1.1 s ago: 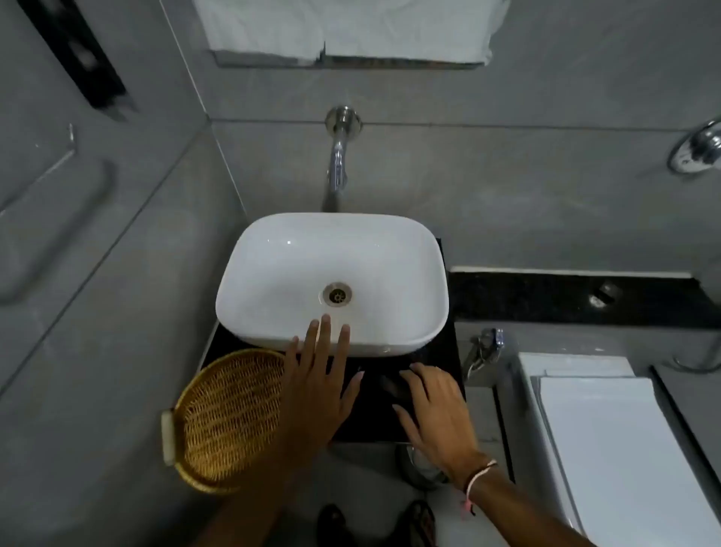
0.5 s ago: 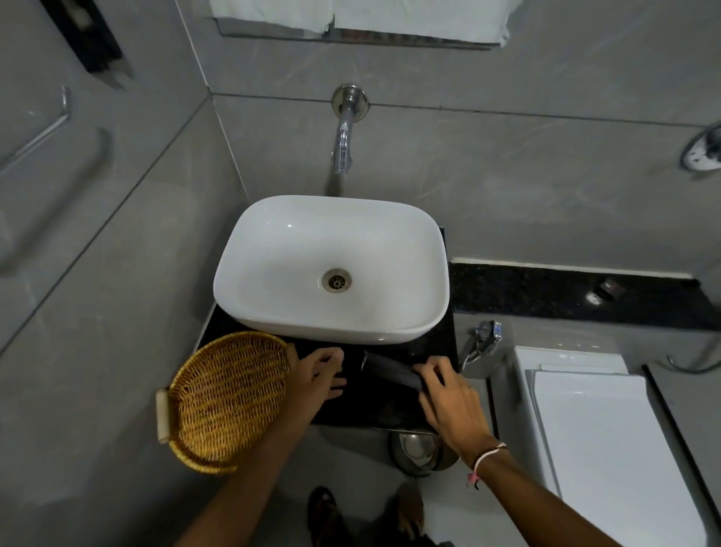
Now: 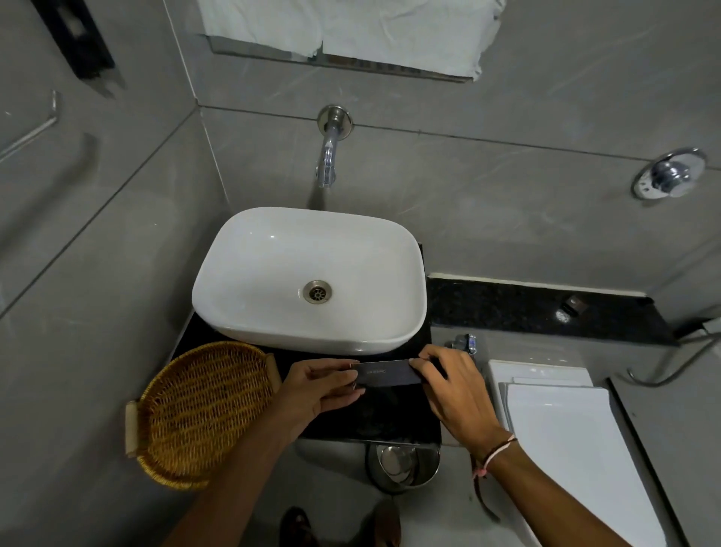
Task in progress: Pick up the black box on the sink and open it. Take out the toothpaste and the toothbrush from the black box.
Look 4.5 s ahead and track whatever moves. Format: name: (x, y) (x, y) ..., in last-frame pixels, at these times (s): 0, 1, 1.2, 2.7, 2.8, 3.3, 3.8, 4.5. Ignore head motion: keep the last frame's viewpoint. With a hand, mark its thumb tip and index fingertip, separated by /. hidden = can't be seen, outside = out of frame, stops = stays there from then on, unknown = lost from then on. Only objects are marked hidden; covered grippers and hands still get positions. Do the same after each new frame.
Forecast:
long black box: (397, 372) (391, 333) (392, 327) (395, 335) (405, 332) (417, 327) (437, 323) (416, 308)
left hand: (355, 375)/(357, 365) (339, 340)/(362, 348) (349, 336)/(367, 345) (349, 350)/(368, 349) (354, 360)/(364, 346) (347, 365)/(350, 352) (321, 354)/(324, 357) (336, 354)/(354, 356)
right hand: (427, 381)/(420, 360) (406, 319)/(395, 315) (401, 313)/(394, 313) (395, 321)/(427, 283) (414, 313)/(449, 281) (444, 306)/(471, 286) (466, 306)/(493, 289) (427, 287)/(469, 246)

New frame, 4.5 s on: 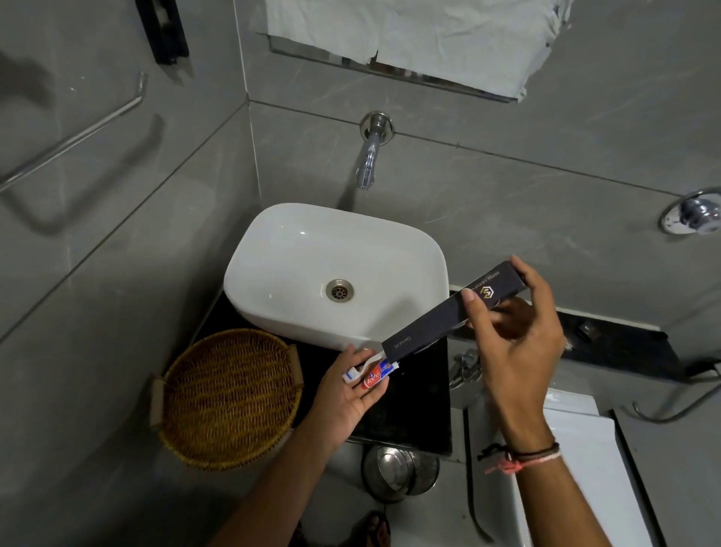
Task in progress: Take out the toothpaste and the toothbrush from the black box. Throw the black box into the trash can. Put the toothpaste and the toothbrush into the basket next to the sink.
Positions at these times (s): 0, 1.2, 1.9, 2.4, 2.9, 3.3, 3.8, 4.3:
long black box: (453, 312) (482, 500) (421, 474) (402, 464) (402, 464) hidden hidden hidden
small toothpaste tube: (379, 373) (451, 397) (451, 405) (447, 418) (436, 417) (405, 377) (245, 362) (214, 386)
white toothbrush: (366, 364) (460, 389) (457, 395) (453, 407) (445, 405) (418, 364) (299, 370) (236, 376)
left hand: (364, 351)/(380, 355) (444, 390)/(449, 385) (450, 397)/(445, 389) (445, 412)/(442, 404) (428, 412)/(436, 408) (406, 366)/(405, 361) (249, 377)/(232, 346) (213, 377)/(210, 371)
right hand: (470, 292)/(515, 258) (488, 514)/(490, 526) (432, 479)/(436, 479) (436, 503)/(450, 453) (483, 475)/(499, 410) (445, 382)/(436, 353) (312, 396)/(320, 397) (242, 394)/(242, 398)

